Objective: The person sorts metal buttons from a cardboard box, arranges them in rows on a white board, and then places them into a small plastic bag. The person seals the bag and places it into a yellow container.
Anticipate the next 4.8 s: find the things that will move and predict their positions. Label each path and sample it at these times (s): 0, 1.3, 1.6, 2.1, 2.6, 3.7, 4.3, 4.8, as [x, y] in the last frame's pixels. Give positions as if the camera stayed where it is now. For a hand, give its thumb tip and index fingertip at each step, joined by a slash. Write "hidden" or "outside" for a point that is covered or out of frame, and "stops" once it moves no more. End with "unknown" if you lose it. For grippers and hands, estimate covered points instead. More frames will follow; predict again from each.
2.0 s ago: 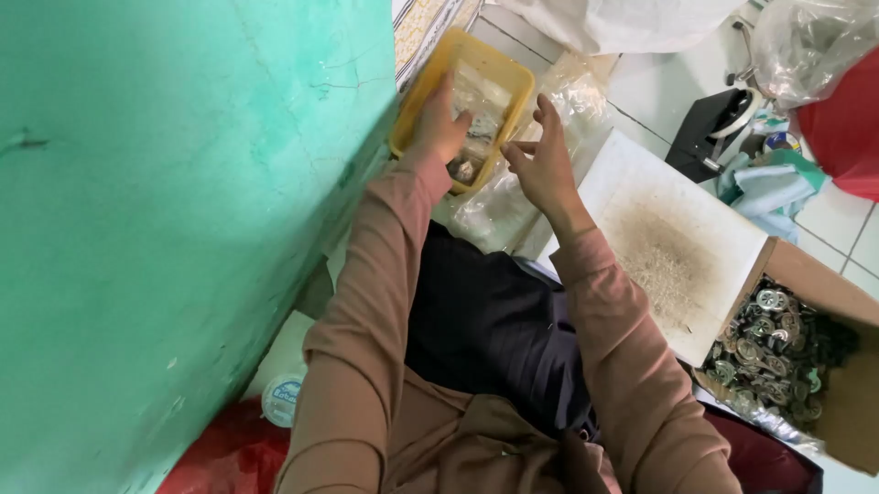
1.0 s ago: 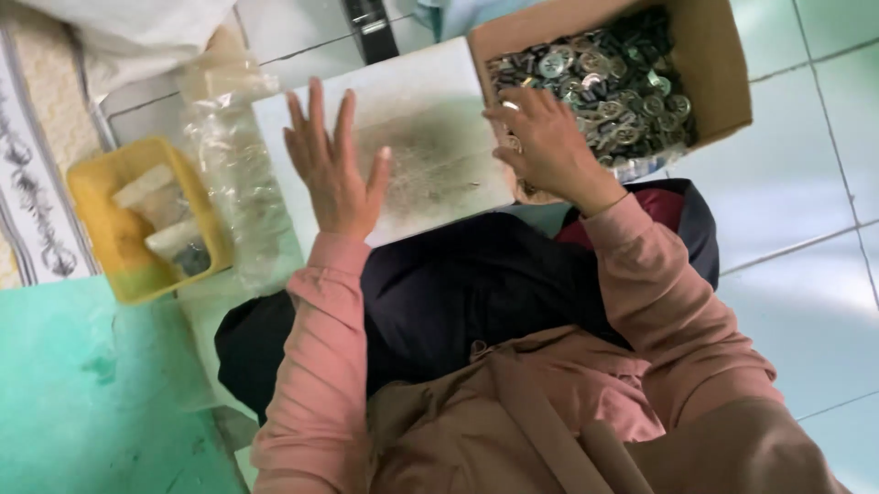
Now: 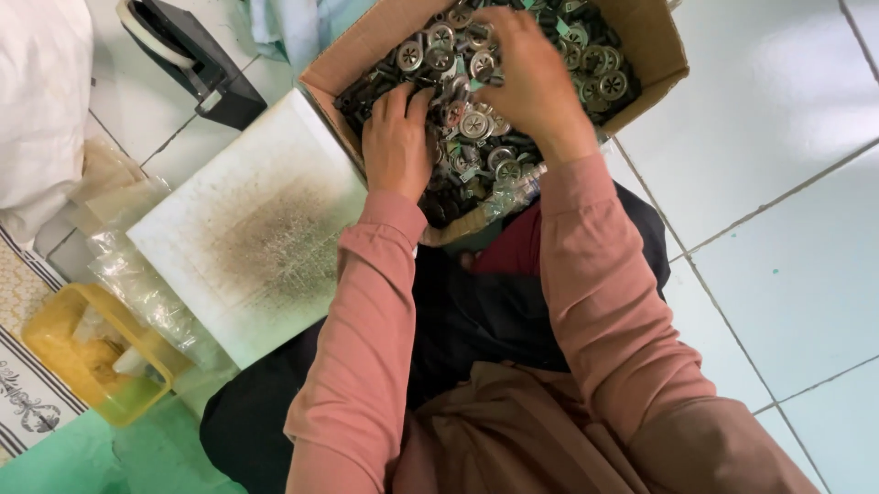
stack of metal buttons: hidden hidden [414, 94] [399, 100] [387, 101] [369, 86] [370, 87] [376, 92]
left hand: [410, 132]/[427, 90] [424, 123]/[434, 100] [423, 98]/[418, 78] [407, 102]/[408, 65] [416, 106]/[399, 64] [359, 87]/[368, 66] [369, 88]/[373, 68] [380, 90]/[380, 63]
right hand: [482, 95]/[475, 17] [469, 140]/[458, 93] [459, 92]/[453, 52] [487, 61]/[463, 44] [451, 65]/[447, 35] [410, 103]/[402, 79] [474, 88]/[465, 75] [422, 62]/[413, 55]

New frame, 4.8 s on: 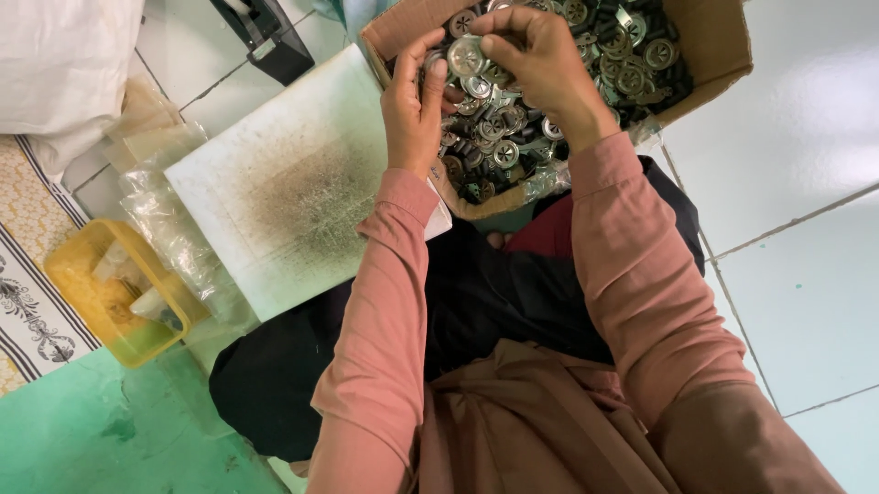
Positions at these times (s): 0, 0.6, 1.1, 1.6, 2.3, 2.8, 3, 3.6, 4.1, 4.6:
left hand: [440, 64]/[442, 37] [454, 69]/[447, 42] [458, 69]/[445, 33] [430, 60]/[423, 28] [431, 64]/[423, 36] [436, 64]/[432, 39] stops
right hand: [482, 42]/[473, 34] [472, 43]/[475, 14] [453, 52]/[455, 35] [476, 67]/[458, 35] [551, 81]/[536, 72] [512, 123]/[507, 78] [507, 154]/[506, 96] [507, 77]/[504, 75] [487, 137]/[486, 72] [505, 69]/[483, 48]

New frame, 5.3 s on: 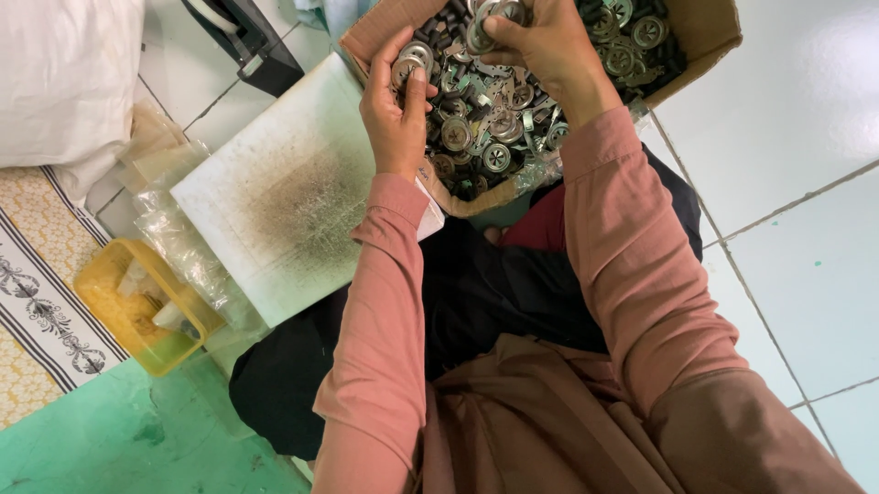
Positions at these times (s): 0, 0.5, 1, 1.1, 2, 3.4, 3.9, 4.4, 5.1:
stack of metal buttons: [411, 67] [422, 72] [426, 69] [427, 69] [426, 75] [442, 87] [440, 67] [465, 65] [458, 87]
left hand: [417, 68]/[410, 35] [433, 72]/[427, 42] [432, 67]/[427, 61] [432, 66]/[427, 65] [446, 75]/[429, 40] [406, 82]/[422, 55] [424, 77]/[414, 31] [454, 73]/[440, 39] [429, 73]/[429, 45]
right hand: [486, 25]/outside [450, 51]/[449, 38] [562, 27]/[569, 16] [582, 22]/[572, 15] [472, 17]/[479, 28] [482, 75]/[470, 23] [491, 94]/[471, 58] [474, 31]/[478, 2] [485, 71]/[479, 38]

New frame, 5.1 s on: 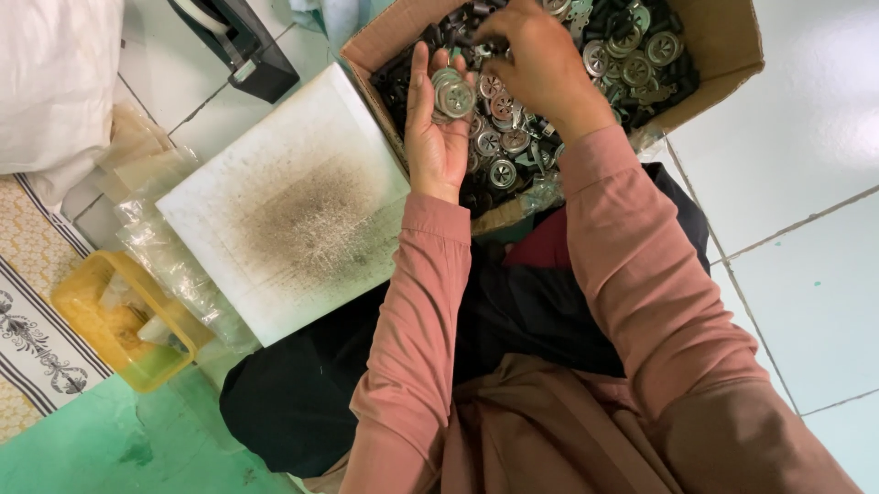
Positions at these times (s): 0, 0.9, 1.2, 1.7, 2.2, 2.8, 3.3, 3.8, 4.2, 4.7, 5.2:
stack of metal buttons: [452, 95] [462, 96] [468, 95] [362, 234] [279, 283] [277, 282] [255, 289] [262, 279] stops
round metal button: hidden hidden hidden hidden hidden [272, 265] [242, 186] [232, 198] stops
round metal button: hidden hidden hidden hidden hidden hidden hidden hidden [249, 279] [249, 204] [222, 235]
left hand: [422, 80]/[422, 49] [431, 77]/[447, 56] [446, 76]/[457, 51] [331, 230]/[348, 192] [268, 278]/[264, 245] [267, 284]/[259, 257] [231, 297]/[231, 254] [247, 287]/[234, 244] [262, 278]/[242, 249] [247, 284]/[225, 255] [258, 277]/[229, 253]
right hand: [480, 78]/[475, 44] [480, 56]/[471, 49] [467, 55]/[464, 55] [438, 152]/[436, 136] [277, 294]/[259, 268] [269, 275]/[265, 249] [237, 188]/[227, 175] [235, 256]/[236, 231] [252, 283]/[241, 264] [247, 203]/[241, 184] [238, 262]/[249, 239]

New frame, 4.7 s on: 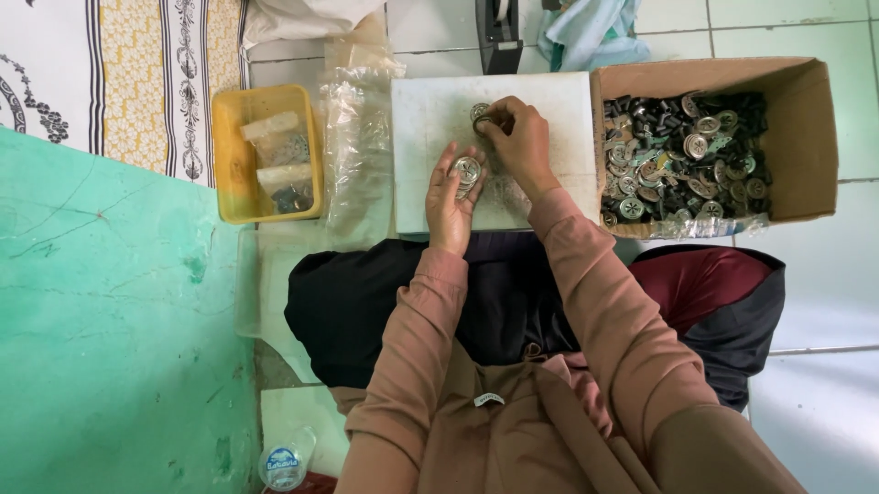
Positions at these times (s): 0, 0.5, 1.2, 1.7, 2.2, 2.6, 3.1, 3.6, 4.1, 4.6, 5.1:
round metal button: hidden [475, 167] [491, 137] [484, 137] stops
round metal button: hidden hidden hidden hidden [478, 171] [487, 148] [480, 144] stops
round metal button: hidden hidden hidden hidden hidden hidden [469, 170] [489, 152] [485, 154] stops
round metal button: hidden hidden hidden hidden hidden hidden hidden hidden [464, 170] [485, 161] [481, 171]
right hand: [478, 125]/[488, 110] [474, 150]/[485, 142] [488, 130]/[493, 123] [486, 132]/[489, 134] [481, 171]/[487, 155] [486, 142]/[493, 133] [472, 160]/[482, 151] [494, 147]/[496, 138] [471, 160]/[477, 154] [488, 155]/[496, 150] [483, 164]/[488, 157]

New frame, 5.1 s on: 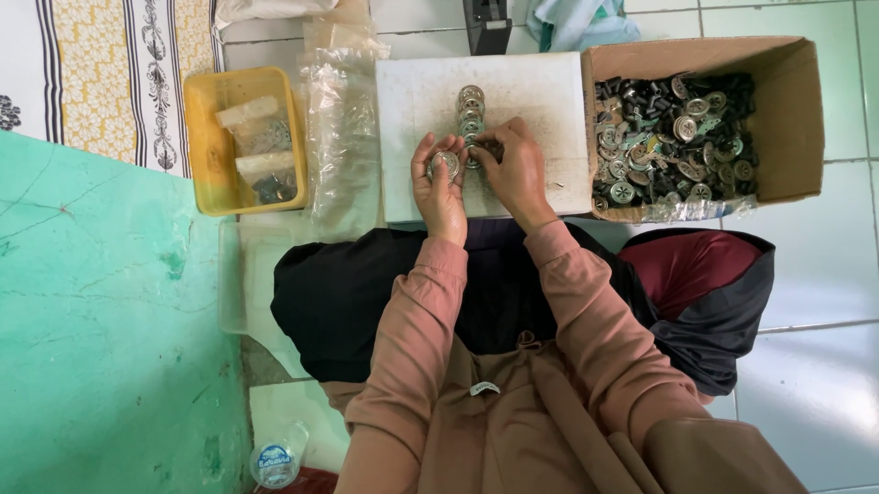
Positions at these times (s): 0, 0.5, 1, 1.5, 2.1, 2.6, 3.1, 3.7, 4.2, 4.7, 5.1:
round metal button: hidden hidden [449, 160] [470, 149] [488, 95] stops
round metal button: hidden hidden hidden hidden hidden hidden [482, 135] [494, 108] stops
round metal button: hidden hidden hidden hidden hidden hidden hidden hidden [454, 166] [465, 156] [494, 124]
right hand: [474, 150]/[479, 142] [446, 171]/[456, 147] [450, 169]/[460, 150] [471, 148]/[481, 136] [493, 91]/[499, 84] [441, 168]/[451, 148] [480, 136]/[489, 124] [491, 104]/[498, 97] [441, 179]/[454, 152] [459, 161]/[469, 140] [491, 124]/[498, 113]

